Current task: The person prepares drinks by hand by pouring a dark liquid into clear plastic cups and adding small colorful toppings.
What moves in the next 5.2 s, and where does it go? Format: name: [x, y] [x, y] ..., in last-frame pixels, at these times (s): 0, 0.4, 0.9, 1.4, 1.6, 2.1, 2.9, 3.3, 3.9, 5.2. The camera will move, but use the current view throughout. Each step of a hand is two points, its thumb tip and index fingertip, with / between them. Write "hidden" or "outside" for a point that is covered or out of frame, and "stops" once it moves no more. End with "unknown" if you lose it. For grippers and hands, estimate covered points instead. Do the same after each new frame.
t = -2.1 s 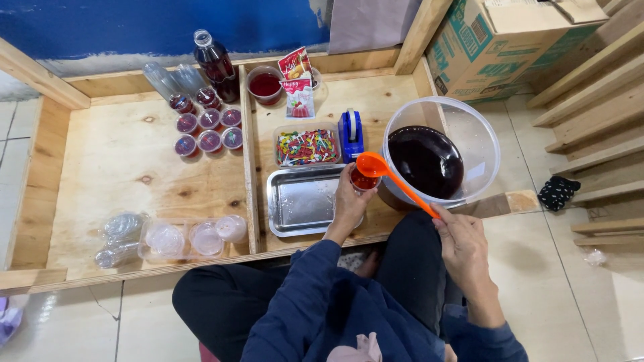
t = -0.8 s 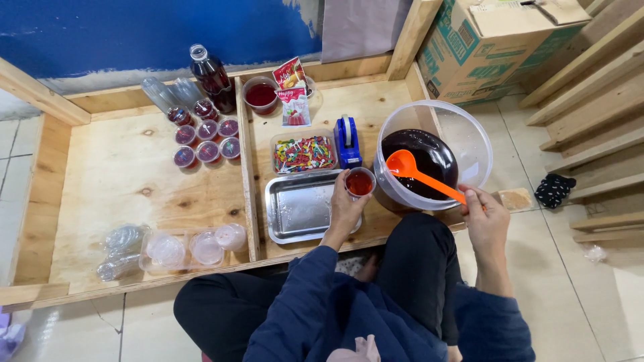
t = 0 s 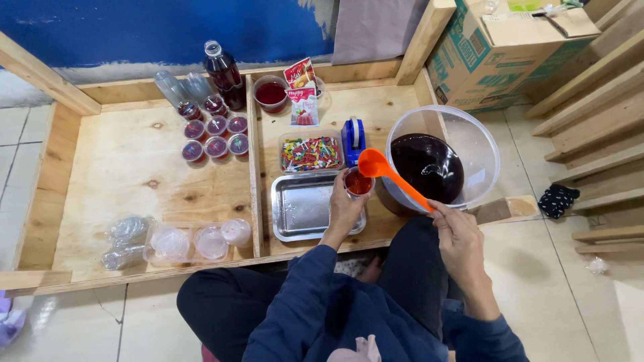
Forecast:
orange plastic ladle: [390, 176] [380, 178] [369, 186] [378, 184] [364, 195] [352, 200] [359, 205] stops
small clear plastic cup of red drink: [358, 183] [350, 184] [347, 186] [338, 191] [328, 197] [311, 211] [318, 210] stops
left hand: [371, 196]/[348, 169] [364, 197]/[340, 171] [362, 196]/[337, 172] [351, 202]/[325, 178] [341, 207]/[316, 183] [324, 220]/[300, 199] [327, 218]/[309, 198] [324, 219]/[308, 199] [316, 222]/[302, 199] [211, 248]/[206, 237]
right hand: [435, 211]/[429, 199] [424, 222]/[419, 212] [410, 232]/[406, 224] [416, 219]/[408, 210] [387, 217]/[382, 211] [361, 230]/[364, 221] [331, 202]/[329, 210] [330, 202]/[327, 207] [334, 200]/[335, 196] [217, 255]/[217, 244]

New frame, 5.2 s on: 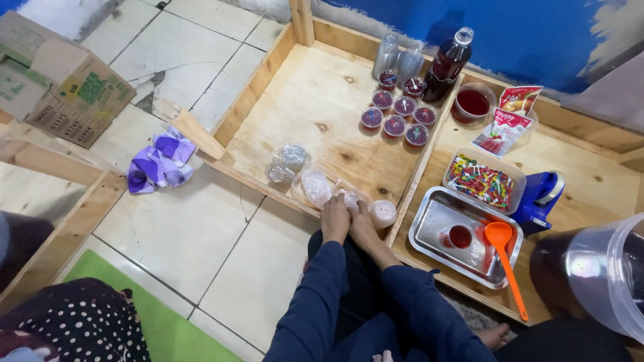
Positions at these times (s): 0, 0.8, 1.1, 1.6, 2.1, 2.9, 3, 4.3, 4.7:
clear plastic cup lid: hidden hidden [352, 206] [358, 210] [457, 237] [468, 237] stops
left hand: [343, 208]/[343, 196] [341, 208]/[342, 202] [342, 209]/[343, 205] [340, 203]/[337, 200] [432, 228]/[430, 223] [456, 236]/[455, 228] [457, 232]/[454, 230] [459, 230]/[450, 230] [462, 226]/[449, 232]
right hand: [344, 217]/[347, 207] [352, 219]/[348, 208] [354, 225]/[348, 212] [378, 235]/[371, 223] [470, 251]/[478, 232] [471, 243]/[479, 229] stops

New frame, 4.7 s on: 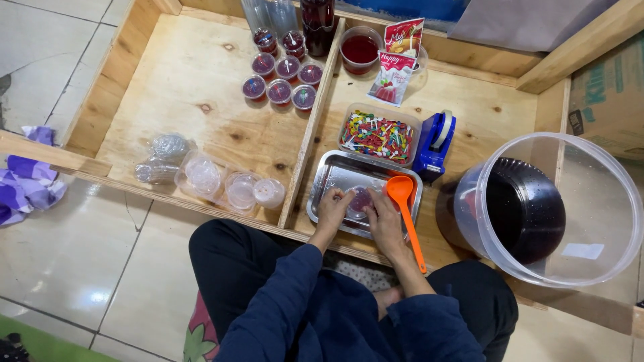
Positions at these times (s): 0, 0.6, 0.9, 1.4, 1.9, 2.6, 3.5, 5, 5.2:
left hand: [355, 192]/[346, 200] [355, 198]/[354, 190] [355, 197]/[355, 193] [339, 189]/[336, 189] [317, 185]/[322, 177] [314, 197]/[309, 185] [341, 205]/[341, 195] [356, 212]/[351, 188] [357, 212]/[353, 186]
right hand: [364, 207]/[366, 189] [369, 206]/[369, 187] [368, 205]/[366, 186] [372, 202]/[370, 185] [376, 200]/[375, 182] [375, 200]/[373, 182] [379, 198]/[377, 181] [372, 206]/[376, 187] [371, 206]/[374, 187]

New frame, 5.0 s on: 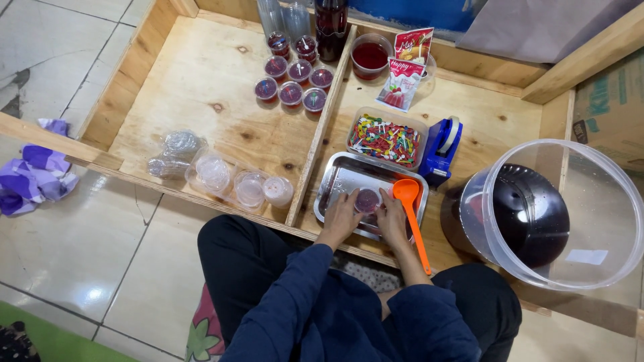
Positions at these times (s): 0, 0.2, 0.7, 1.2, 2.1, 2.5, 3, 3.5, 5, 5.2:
left hand: [362, 214]/[357, 190] [363, 214]/[359, 188] [362, 211]/[360, 187] [362, 212]/[363, 186] [362, 214]/[363, 188] [360, 204]/[356, 186] [354, 198]/[353, 193] [357, 203]/[352, 196] [364, 208]/[361, 185] [365, 209]/[360, 188]
right hand: [377, 209]/[381, 190] [376, 209]/[380, 190] [374, 210]/[379, 191] [370, 213]/[379, 190] [366, 216]/[376, 191] [367, 213]/[375, 191] [366, 213]/[375, 190] [368, 213]/[376, 190] [373, 209]/[378, 188] [373, 208]/[378, 187]

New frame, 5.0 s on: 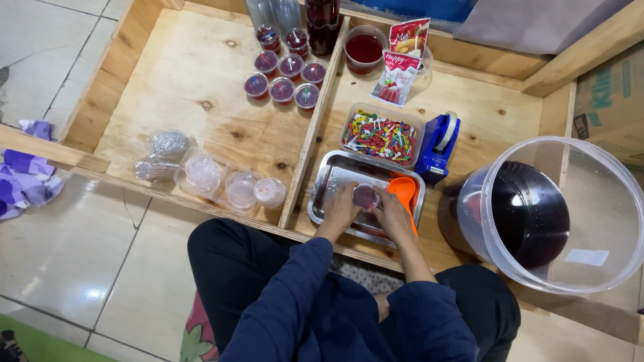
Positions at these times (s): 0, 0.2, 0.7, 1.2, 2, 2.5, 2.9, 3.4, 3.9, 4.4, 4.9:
left hand: [361, 208]/[357, 184] [361, 210]/[356, 187] [356, 205]/[360, 182] [352, 203]/[357, 185] [351, 199]/[357, 184] [355, 212]/[359, 188] [357, 213]/[359, 189] [359, 216]/[359, 190] [355, 209]/[352, 187] stops

